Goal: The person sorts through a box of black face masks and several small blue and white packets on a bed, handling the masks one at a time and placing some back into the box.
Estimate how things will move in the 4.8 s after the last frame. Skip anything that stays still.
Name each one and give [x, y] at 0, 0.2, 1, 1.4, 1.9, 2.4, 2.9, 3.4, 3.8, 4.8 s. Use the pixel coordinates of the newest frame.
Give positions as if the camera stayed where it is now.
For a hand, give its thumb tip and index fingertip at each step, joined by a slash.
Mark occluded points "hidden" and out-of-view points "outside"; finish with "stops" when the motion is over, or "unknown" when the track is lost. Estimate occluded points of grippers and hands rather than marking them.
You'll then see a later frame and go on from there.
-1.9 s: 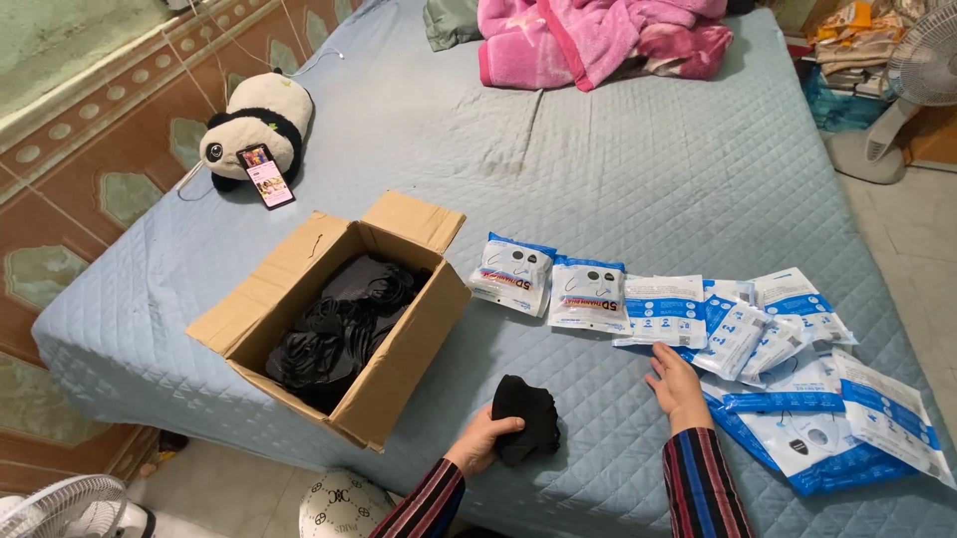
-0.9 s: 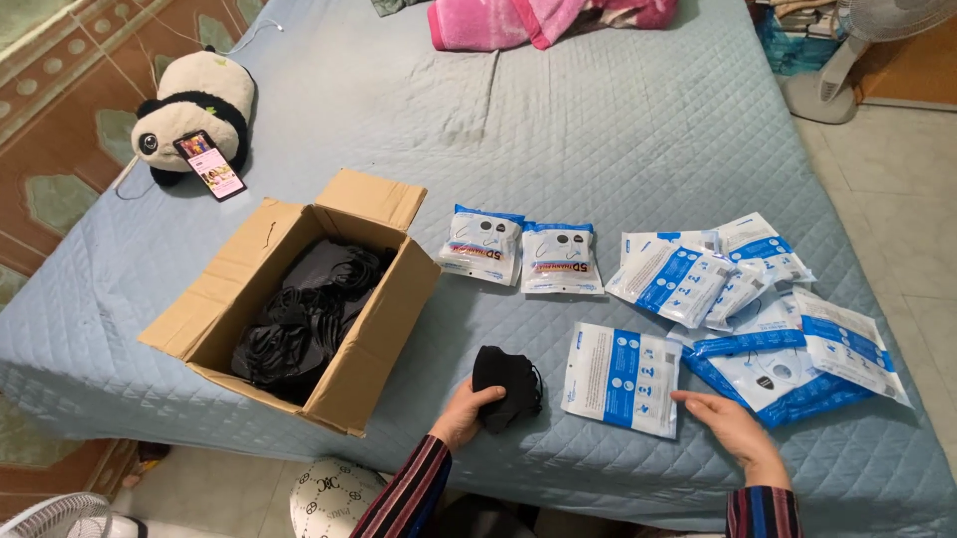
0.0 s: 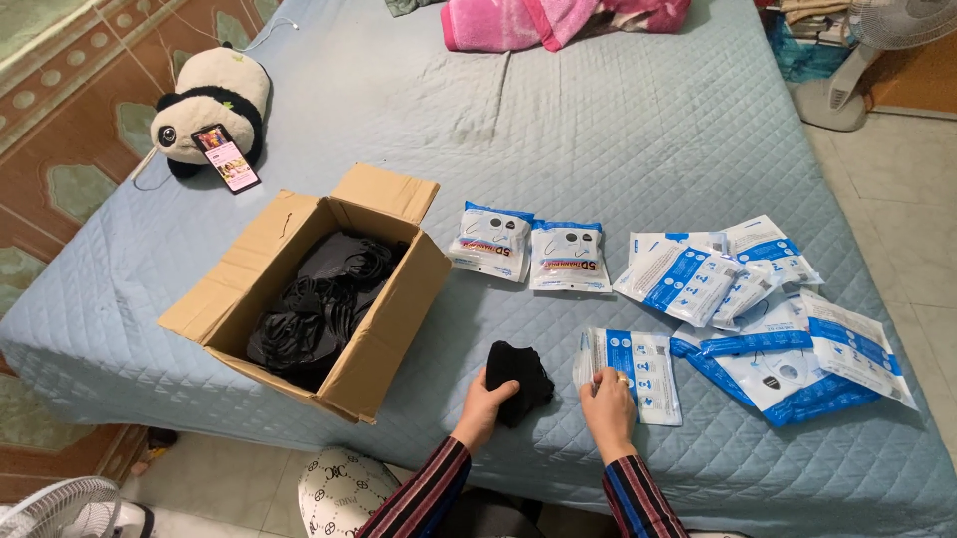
small stack of black face masks: [520, 380] [532, 381] [530, 393] [524, 387] [550, 382] [552, 377] [549, 387] [549, 396] [544, 402] hidden
blue and white mask packet: [631, 375] [617, 371] [615, 373] [614, 372] [619, 371] [623, 376] [615, 375] [604, 377] [577, 358] [530, 369]
left hand: [513, 387]/[511, 367] [530, 392]/[524, 365] [527, 402]/[532, 374] [520, 393]/[519, 368] [548, 385]/[550, 374] [549, 383]/[546, 352] [543, 395]/[545, 370] [551, 394]/[546, 383] [543, 397]/[547, 379] [529, 390]/[534, 381]
right hand: [589, 384]/[599, 381] [578, 388]/[588, 386] [549, 394]/[542, 374] [567, 382]/[583, 364] [586, 381]/[592, 385] [590, 387]/[590, 383] [584, 383]/[589, 392] [568, 389]/[575, 396] [559, 397]/[566, 395] [529, 411]/[542, 381]

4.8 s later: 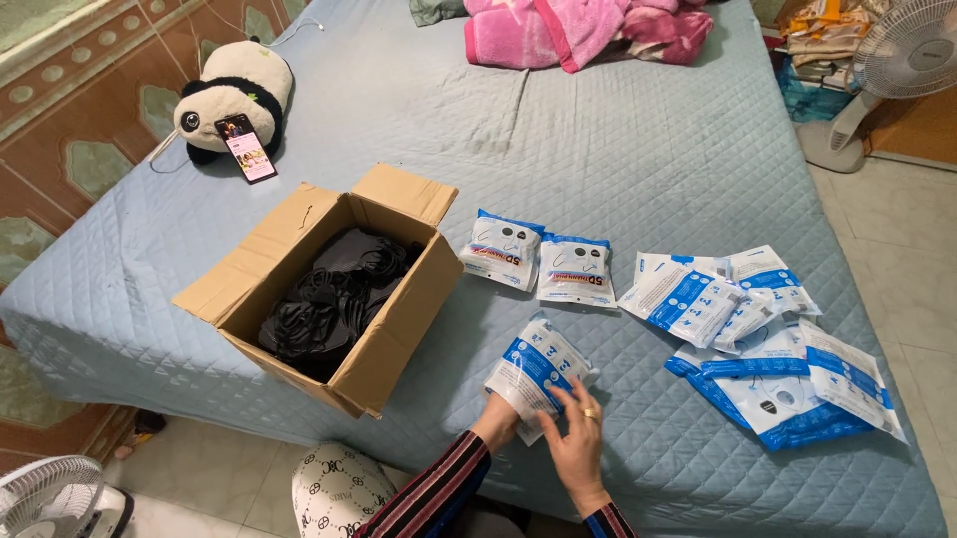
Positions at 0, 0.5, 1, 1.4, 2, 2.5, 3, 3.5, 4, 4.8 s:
blue and white mask packet: [540, 375] [560, 379] [559, 371] [564, 267] stops
thick stack of black face masks: [305, 326] [305, 326] [305, 326] [305, 326] [305, 326] [305, 326] [305, 326] [324, 322] stops
left hand: [536, 396]/[541, 388] [535, 397]/[537, 395] [539, 379]/[545, 378] [553, 282]/[555, 272] [545, 334]/[552, 301] [508, 350]/[515, 334] [323, 300]/[320, 279] [373, 331]/[326, 290] [349, 330]/[328, 291] [318, 322]/[315, 280]
right hand: [536, 416]/[552, 388] [568, 408]/[565, 398] [566, 403]/[560, 397] [618, 392]/[616, 379] [615, 392]/[611, 383] stops

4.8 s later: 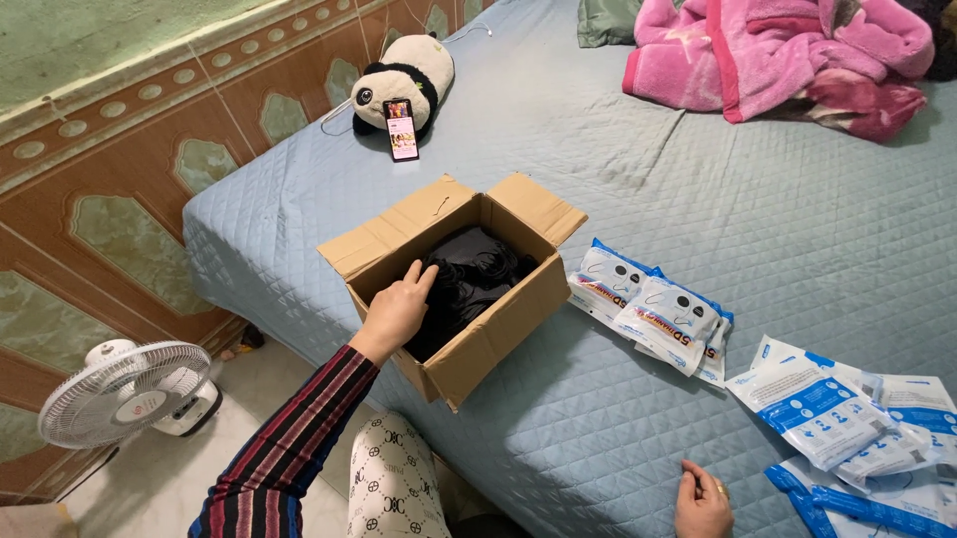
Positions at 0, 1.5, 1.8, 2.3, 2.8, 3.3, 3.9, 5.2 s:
thick stack of black face masks: [431, 311] [621, 440] [626, 442] [624, 445] [621, 435] [659, 448] [666, 461] [667, 460]
left hand: [418, 304]/[426, 265] [601, 443]/[609, 396] [608, 477]/[633, 435] [606, 440]/[621, 422] [593, 418]/[605, 412] [641, 477]/[668, 451] [647, 492]/[672, 465] [621, 451]/[620, 439]
right hand: [687, 477]/[686, 465] [648, 458]/[634, 451] [654, 453]/[632, 454] [644, 461]/[646, 445] [701, 464]/[709, 448] [702, 455]/[648, 444] [685, 472]/[667, 462] [688, 483]/[671, 457]

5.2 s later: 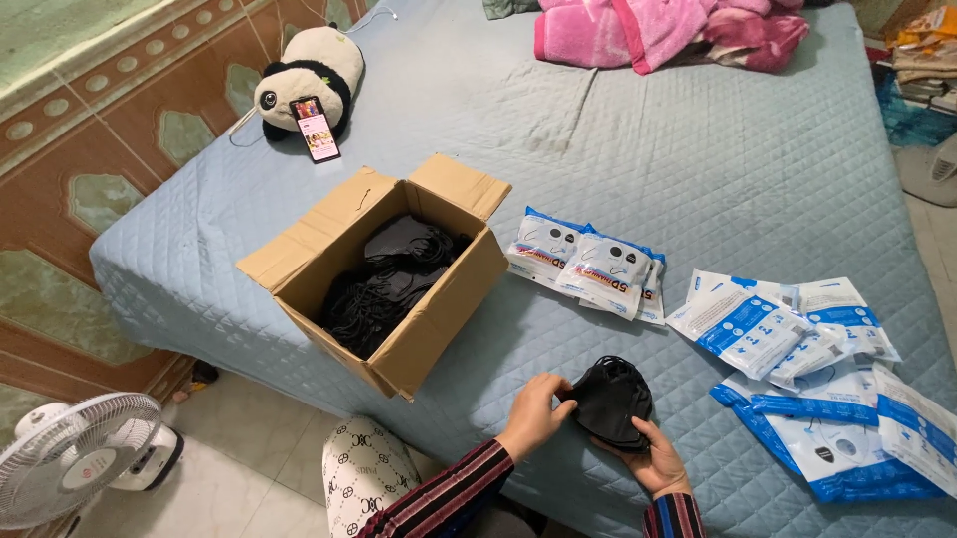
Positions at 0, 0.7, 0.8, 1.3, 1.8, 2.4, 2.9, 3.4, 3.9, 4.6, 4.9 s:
thick stack of black face masks: [613, 403] [620, 405] [622, 403] [632, 395] [624, 396] [618, 396] [617, 398] [625, 397] [636, 391] stops
black face mask: [601, 398] [576, 388] [571, 384] [551, 358] [556, 372] [560, 374] [560, 374] [560, 374] [560, 374] [560, 374] hidden
black face mask: hidden hidden hidden hidden hidden hidden [612, 394] [599, 383] [551, 329] [544, 332] [556, 361]
left hand: [569, 405]/[566, 394] [541, 381]/[541, 376] [538, 376]/[539, 371] [520, 359]/[523, 352] [524, 373]/[529, 365] [566, 380]/[560, 361] [572, 395]/[575, 374] [564, 372]/[567, 369] [517, 336]/[518, 333] [508, 344]/[513, 342] [522, 359]/[524, 360]
right hand: [634, 420]/[618, 401] [632, 423]/[621, 402] [633, 422]/[623, 402] [652, 417]/[640, 401] [645, 420]/[634, 402] [638, 419]/[628, 400] [636, 420]/[626, 402] [640, 419]/[633, 398] [654, 413]/[647, 396] stops

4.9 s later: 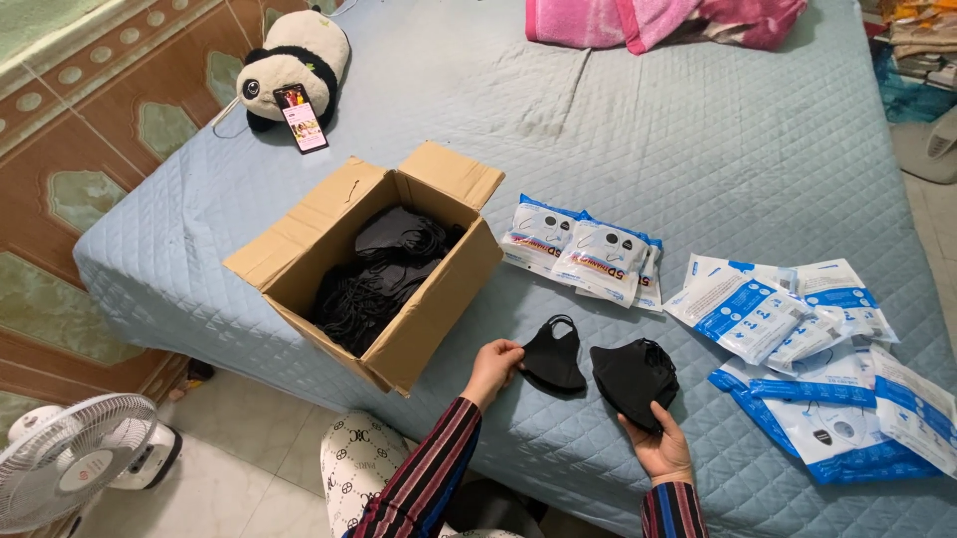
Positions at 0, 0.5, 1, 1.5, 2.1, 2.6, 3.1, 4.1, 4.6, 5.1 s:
black face mask: hidden hidden hidden [603, 391] [574, 342] [549, 326] [551, 362] stops
black face mask: hidden hidden hidden hidden hidden hidden hidden hidden [614, 391] [596, 345]
left hand: [519, 351]/[522, 352] [522, 357]/[517, 346] [568, 369]/[562, 350] [572, 384]/[573, 369] [537, 347]/[540, 341] [514, 340]/[515, 336] [519, 363]/[523, 358] [579, 379]/[571, 352] [578, 386]/[584, 367] [542, 342]/[545, 335]
right hand: [654, 404]/[645, 390] [645, 408]/[640, 389] stops

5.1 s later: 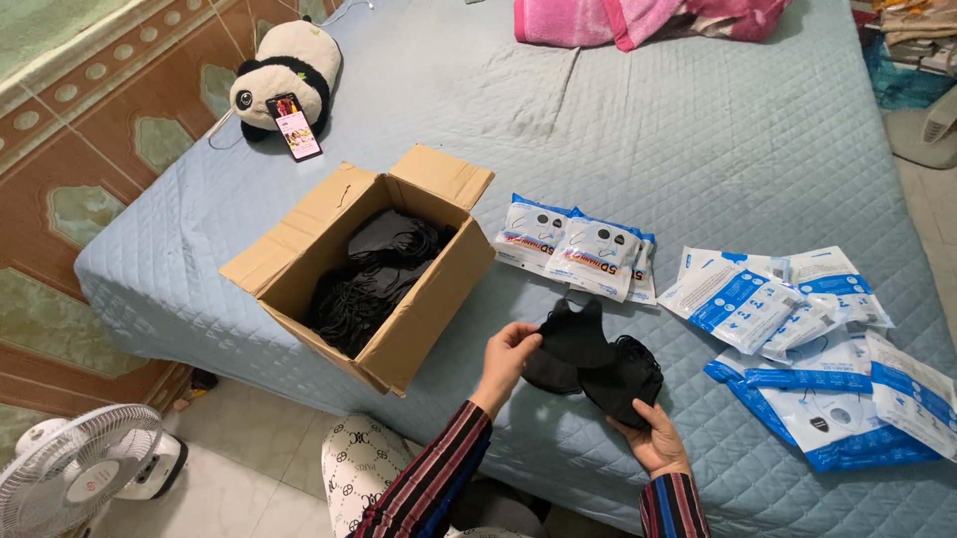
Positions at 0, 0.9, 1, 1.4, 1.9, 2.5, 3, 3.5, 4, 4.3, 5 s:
black face mask: [574, 336] [545, 358] [546, 358] [548, 363] [548, 363] [548, 363] [548, 363] hidden hidden hidden hidden
black face mask: hidden hidden hidden hidden [605, 381] [591, 361] [545, 332] [543, 360] stops
left hand: [535, 339]/[539, 332] [515, 360]/[515, 351] [515, 360]/[513, 350] [528, 353]/[525, 344] [577, 386]/[575, 355] [553, 357]/[558, 350] [514, 338]/[518, 331] [515, 358]/[515, 346] [511, 349]/[513, 344] [550, 355]/[548, 342] [575, 376]/[578, 368]

